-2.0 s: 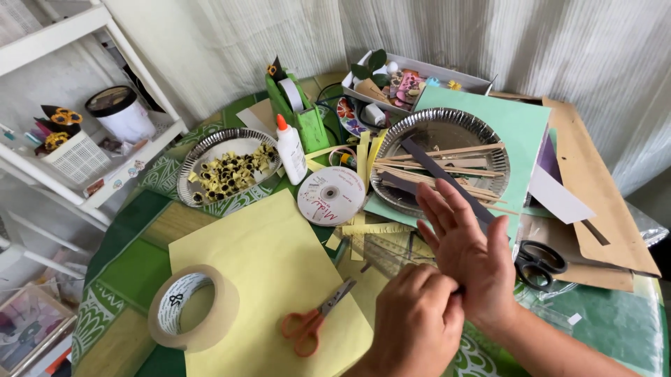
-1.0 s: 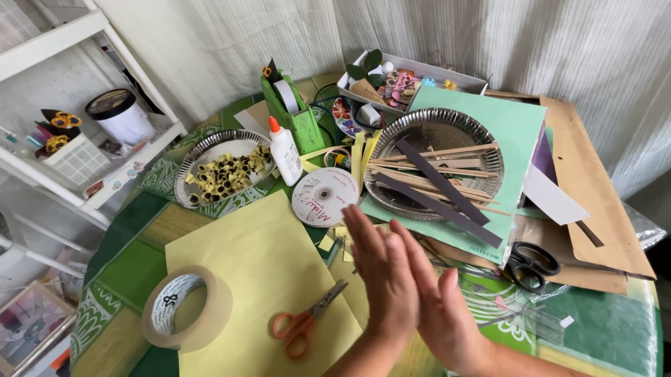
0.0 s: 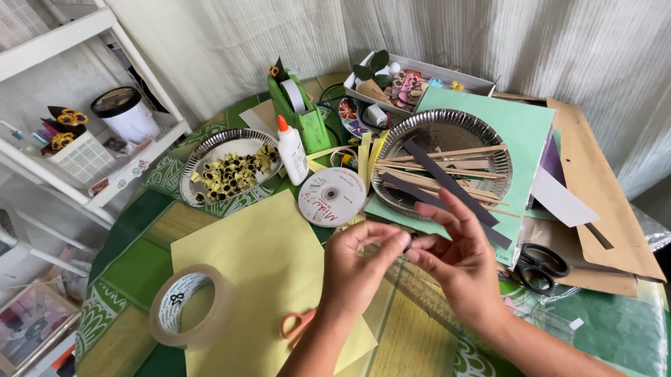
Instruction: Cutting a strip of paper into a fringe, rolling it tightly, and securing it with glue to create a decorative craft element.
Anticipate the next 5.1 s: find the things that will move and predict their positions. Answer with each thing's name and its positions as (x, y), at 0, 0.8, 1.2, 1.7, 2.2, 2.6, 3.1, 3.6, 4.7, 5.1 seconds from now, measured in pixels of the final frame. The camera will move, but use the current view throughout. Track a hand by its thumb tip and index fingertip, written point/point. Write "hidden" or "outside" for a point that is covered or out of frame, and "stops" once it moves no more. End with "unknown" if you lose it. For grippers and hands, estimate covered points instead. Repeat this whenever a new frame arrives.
small dark paper roll: (407, 246) (410, 245) (415, 241) (415, 237) hidden hidden hidden (387, 275) hidden hidden
left hand: (406, 236)/(402, 238) (408, 255)/(408, 235) (414, 256)/(418, 223) (417, 246)/(414, 236) (455, 272)/(460, 258) (480, 294)/(438, 234) (352, 241)/(323, 212) (358, 240)/(337, 206) (455, 277)/(455, 285) (503, 307)/(503, 243)
right hand: (416, 256)/(441, 193) (420, 253)/(432, 190) (423, 249)/(435, 186) (421, 251)/(452, 181) (494, 224)/(431, 194) (503, 244)/(433, 205) (431, 312)/(377, 252) (392, 290)/(411, 223) (491, 221)/(434, 190) (506, 230)/(446, 195)

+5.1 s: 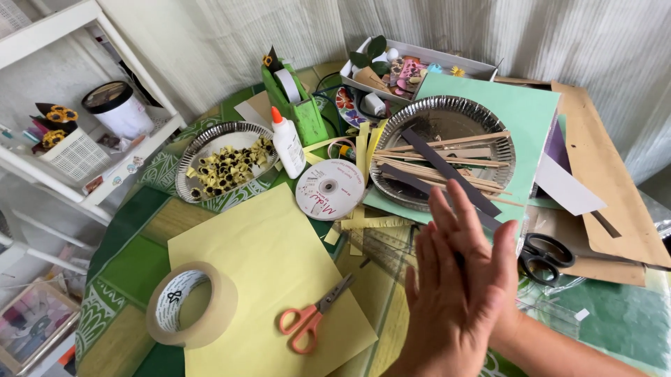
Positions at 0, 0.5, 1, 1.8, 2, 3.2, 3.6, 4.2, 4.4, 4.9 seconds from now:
small dark paper roll: hidden hidden (384, 275) (415, 229) (425, 230) hidden (383, 275) (411, 230) (415, 227) hidden
left hand: (509, 303)/(509, 235) (376, 233)/(357, 216) (345, 224)/(321, 202) (414, 237)/(414, 223) (427, 242)/(428, 230) (327, 221)/(306, 203) (346, 220)/(328, 200) (414, 235)/(412, 224) (414, 234)/(416, 225) (483, 273)/(484, 251)
right hand: (511, 221)/(448, 185) (445, 303)/(404, 230) (389, 289)/(421, 209) (419, 244)/(470, 176) (443, 226)/(464, 171) (383, 309)/(382, 239) (391, 288)/(407, 215) (418, 244)/(449, 177) (417, 245)/(444, 175) (508, 200)/(472, 163)

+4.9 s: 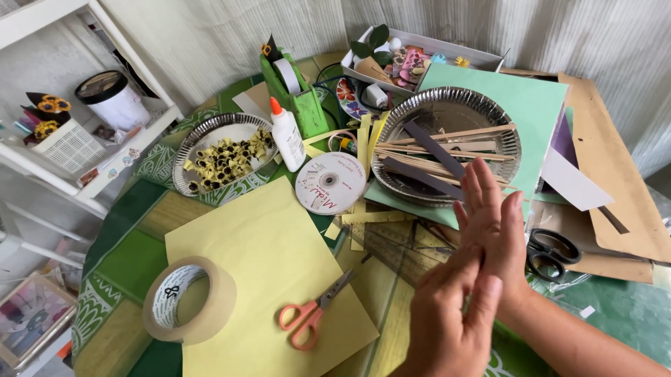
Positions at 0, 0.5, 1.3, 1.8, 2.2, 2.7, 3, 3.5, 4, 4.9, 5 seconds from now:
small dark paper roll: hidden hidden (387, 266) (410, 247) (398, 280) (394, 284) (392, 283) (395, 286) (402, 290) (393, 285) (394, 284)
left hand: (493, 273)/(493, 250) (413, 239)/(381, 196) (357, 216)/(327, 189) (414, 251)/(403, 210) (401, 293)/(398, 254) (391, 292)/(394, 274) (388, 289)/(392, 271) (391, 292)/(393, 274) (410, 305)/(402, 272) (404, 294)/(396, 269) (404, 295)/(396, 270)
right hand: (520, 197)/(480, 157) (453, 254)/(399, 222) (391, 276)/(389, 225) (415, 254)/(395, 211) (401, 285)/(368, 234) (399, 280)/(368, 233) (398, 285)/(367, 236) (401, 290)/(371, 234) (409, 294)/(373, 233) (402, 285)/(378, 227) (404, 288)/(378, 226)

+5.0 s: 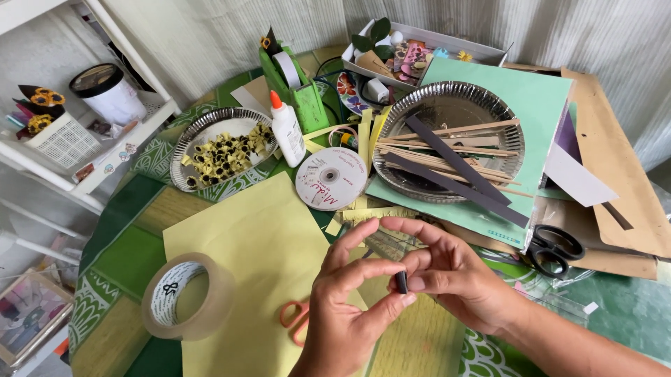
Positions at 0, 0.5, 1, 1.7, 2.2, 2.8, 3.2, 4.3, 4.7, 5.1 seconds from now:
small dark paper roll: (402, 282) (401, 273) (394, 266) (393, 258) (399, 247) (402, 239) (408, 231) (414, 229) stops
white glue bottle with orange cap: (287, 131) (287, 131) (287, 131) (287, 131) (287, 131) (289, 125) (334, 151) (345, 181) (351, 183) (352, 185)
left hand: (412, 293)/(404, 267) (411, 286)/(400, 262) (388, 272)/(385, 258) (367, 255)/(366, 237) (266, 147)/(293, 158) (263, 131)/(296, 130) (344, 163)/(281, 117) (369, 195)/(347, 168) (375, 198)/(352, 164) (378, 201)/(354, 172)
right hand: (412, 286)/(383, 222) (408, 282)/(399, 213) (405, 276)/(390, 227) (403, 264)/(385, 225) (408, 252)/(397, 218) (409, 240)/(399, 212) (414, 234)/(405, 208) (422, 235)/(409, 208) stops

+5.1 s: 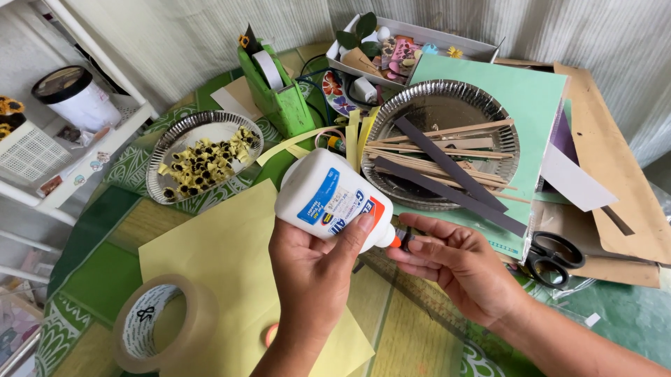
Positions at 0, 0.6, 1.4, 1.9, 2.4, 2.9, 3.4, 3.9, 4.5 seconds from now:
small dark paper roll: (406, 240) (403, 239) (401, 239) (399, 237) (400, 236) (401, 234) (402, 230) (403, 233) (392, 261)
white glue bottle with orange cap: (335, 203) (334, 203) (337, 204) (335, 203) (303, 192) (246, 123) (264, 128) (266, 139) (266, 139)
left hand: (366, 219)/(338, 186) (367, 221)/(337, 191) (373, 227)/(337, 189) (369, 222)/(333, 185) (342, 211)/(303, 179) (221, 113)/(238, 118) (252, 124)/(264, 130) (236, 145)/(248, 150) (382, 291)/(359, 242)
right hand: (413, 246)/(399, 218) (414, 247)/(399, 219) (413, 246)/(398, 218) (411, 247)/(399, 219) (413, 246)/(400, 216) (415, 243)/(405, 211) (414, 237)/(405, 207) (415, 240)/(406, 207) (400, 266)/(390, 220)

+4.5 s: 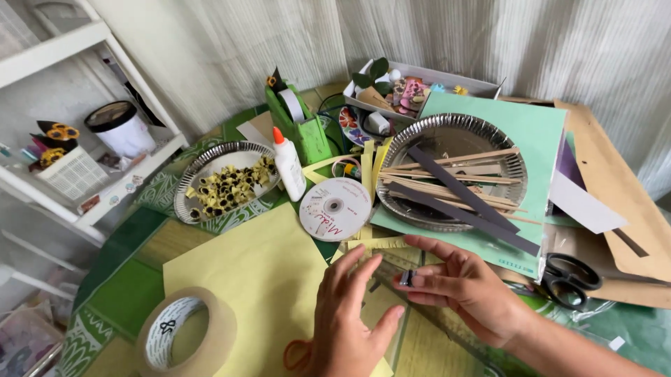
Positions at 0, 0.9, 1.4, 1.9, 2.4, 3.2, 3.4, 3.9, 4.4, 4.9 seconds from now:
small dark paper roll: (408, 279) (396, 303) (393, 306) (395, 305) (397, 307) stops
left hand: (399, 306)/(377, 256) (400, 310)/(394, 292) (400, 307)/(395, 294) (397, 311)/(395, 293) (395, 312)/(395, 294) (399, 317)/(397, 301) (400, 321)/(399, 299) (401, 320)/(403, 298) (401, 317)/(398, 298) (407, 318)/(402, 297)
right hand: (416, 283)/(405, 240) (402, 305)/(393, 248) (403, 307)/(390, 252) (403, 308)/(385, 256) (403, 310)/(385, 257) (404, 316)/(383, 257) (406, 317)/(383, 259) (403, 320)/(381, 260) (407, 309)/(383, 256) (407, 315)/(377, 261)

